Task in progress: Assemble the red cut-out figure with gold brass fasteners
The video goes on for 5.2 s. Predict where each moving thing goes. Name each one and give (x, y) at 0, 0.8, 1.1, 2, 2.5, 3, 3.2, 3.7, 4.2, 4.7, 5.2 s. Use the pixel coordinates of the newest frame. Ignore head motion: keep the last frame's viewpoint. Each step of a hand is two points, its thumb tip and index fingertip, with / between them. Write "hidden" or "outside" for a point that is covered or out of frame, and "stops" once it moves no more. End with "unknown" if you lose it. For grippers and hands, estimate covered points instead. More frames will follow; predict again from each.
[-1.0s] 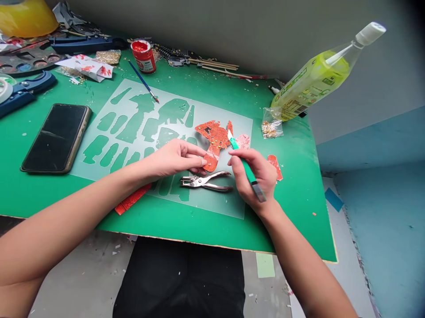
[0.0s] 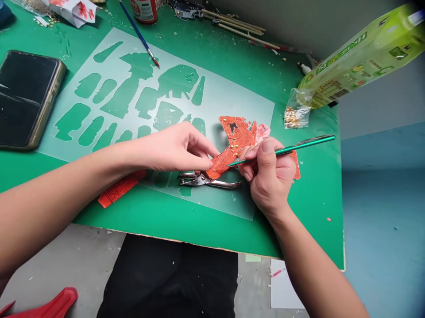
red cut-out figure: (239, 141) (239, 141) (243, 142) (240, 155) (251, 164) (252, 160) (253, 157) stops
green craft knife: (282, 151) (283, 153) (344, 171) (267, 154) (289, 158) (288, 186) (284, 188) (280, 188) stops
left hand: (211, 172)/(224, 170) (212, 167)/(223, 160) (215, 166)/(227, 162) (234, 150)/(215, 154) (225, 152)/(214, 156) (218, 154)/(214, 159) stops
right hand: (267, 141)/(247, 160) (261, 146)/(242, 161) (315, 145)/(286, 152) (240, 147)/(253, 155) (262, 154)/(253, 143) (279, 165)/(229, 167) (267, 167)/(228, 168) (259, 167)/(225, 167) (259, 165)/(224, 168) (257, 165)/(225, 168) (255, 163)/(223, 168)

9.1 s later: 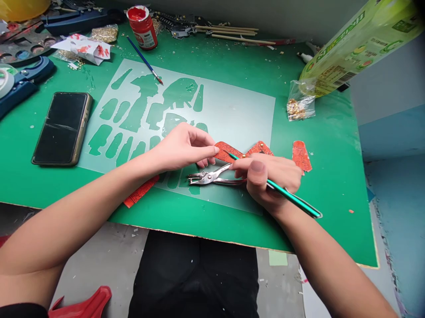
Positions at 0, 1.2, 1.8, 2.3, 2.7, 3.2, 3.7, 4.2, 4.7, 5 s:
red cut-out figure: (250, 153) (250, 154) (251, 153) (248, 145) (255, 142) (263, 139) (263, 139) (262, 138) (259, 139) (257, 139)
green craft knife: (273, 185) (270, 187) (268, 191) (268, 169) (266, 166) (259, 163) (255, 162) (247, 163) (237, 164) (234, 165)
left hand: (222, 154)/(218, 158) (222, 155)/(218, 158) (222, 153)/(217, 158) (226, 145)/(221, 150) (228, 143)/(221, 149) (231, 147)/(224, 147) (233, 151)/(225, 153) (231, 151)/(226, 154) (230, 148)/(222, 156) (225, 150)/(217, 160)
right hand: (253, 161)/(230, 172) (248, 160)/(234, 179) (234, 162)/(235, 179) (244, 149)/(236, 160) (244, 145)/(237, 157) (236, 147)/(234, 150) (231, 153)/(235, 153) (232, 154)/(233, 154) (229, 154)/(225, 154) (226, 156)/(224, 156)

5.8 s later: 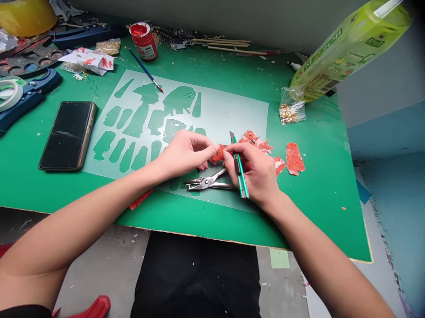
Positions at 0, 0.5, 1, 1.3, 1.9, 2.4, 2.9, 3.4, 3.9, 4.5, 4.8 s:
red cut-out figure: (251, 141) (239, 156) (245, 152) (244, 153) (245, 153) (244, 146) (245, 142) (243, 144) (234, 147) (231, 144) (230, 143)
green craft knife: (238, 165) (254, 156) (252, 154) (249, 156) (254, 155) (263, 151) (267, 149) (267, 149) (242, 151) (238, 151) (238, 152)
left hand: (224, 149)/(217, 160) (224, 146)/(221, 151) (222, 149)/(221, 147) (221, 149)/(219, 150) (220, 146)/(216, 148) (211, 107)/(201, 114) (49, 313)/outside (225, 167)/(218, 147) (223, 143)/(221, 145) (223, 137)/(218, 140) (221, 136)/(217, 138)
right hand: (226, 155)/(224, 155) (231, 154)/(242, 149) (236, 148)/(243, 146) (232, 149)/(240, 148) (235, 148)/(244, 147) (241, 144)/(253, 140) (252, 139)/(257, 140) (251, 140)/(255, 139) (228, 150)/(233, 139) (227, 149)/(229, 137) (228, 148)/(229, 136)

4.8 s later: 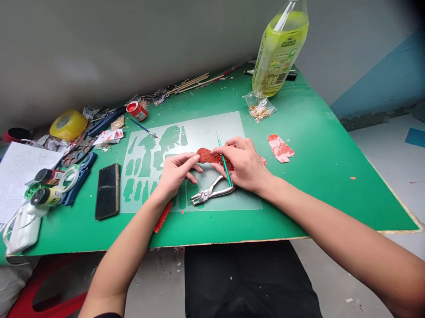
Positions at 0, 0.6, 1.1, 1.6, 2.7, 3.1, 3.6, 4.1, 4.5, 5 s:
red cut-out figure: (214, 158) (209, 156) (207, 155) (206, 156) (208, 155) stops
left hand: (202, 156)/(203, 158) (205, 158)/(205, 158) (204, 158)/(205, 157) (203, 157)/(200, 158) (200, 157)/(198, 153) (200, 156)/(201, 154) (201, 156)/(201, 155) (201, 155)/(200, 156) (201, 155)/(200, 157) (190, 151)/(189, 146)
right hand: (215, 162)/(212, 153) (217, 161)/(206, 155) (217, 161)/(206, 155) (216, 161)/(205, 155) (218, 160)/(206, 153) (216, 160)/(203, 152) (217, 162)/(202, 154) (216, 164)/(201, 155) (215, 162)/(203, 153) (216, 160)/(205, 152)

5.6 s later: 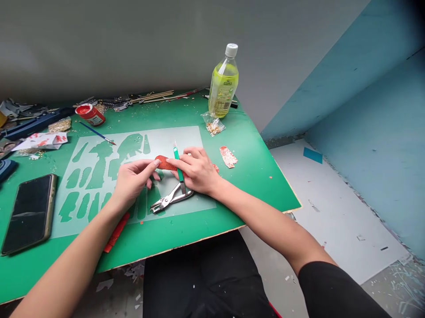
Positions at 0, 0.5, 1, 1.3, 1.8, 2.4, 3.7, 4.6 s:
red cut-out figure: (167, 164) (174, 153) (176, 156) (174, 155) (173, 155) (173, 155) (181, 155) hidden
green craft knife: (179, 168) (187, 158) (188, 158) (181, 160) (174, 159) (166, 156) (281, 128) hidden
left hand: (161, 162)/(162, 165) (168, 175)/(165, 182) (157, 171)/(163, 166) (165, 178)/(175, 171) (156, 169)/(167, 165) (146, 164)/(155, 163) (199, 143)/(194, 130) unknown
right hand: (175, 170)/(166, 162) (195, 157)/(179, 150) (199, 158)/(186, 149) (194, 159)/(182, 151) (192, 159)/(179, 151) (188, 155)/(184, 150) (225, 127)/(213, 128) (217, 134)/(213, 127)

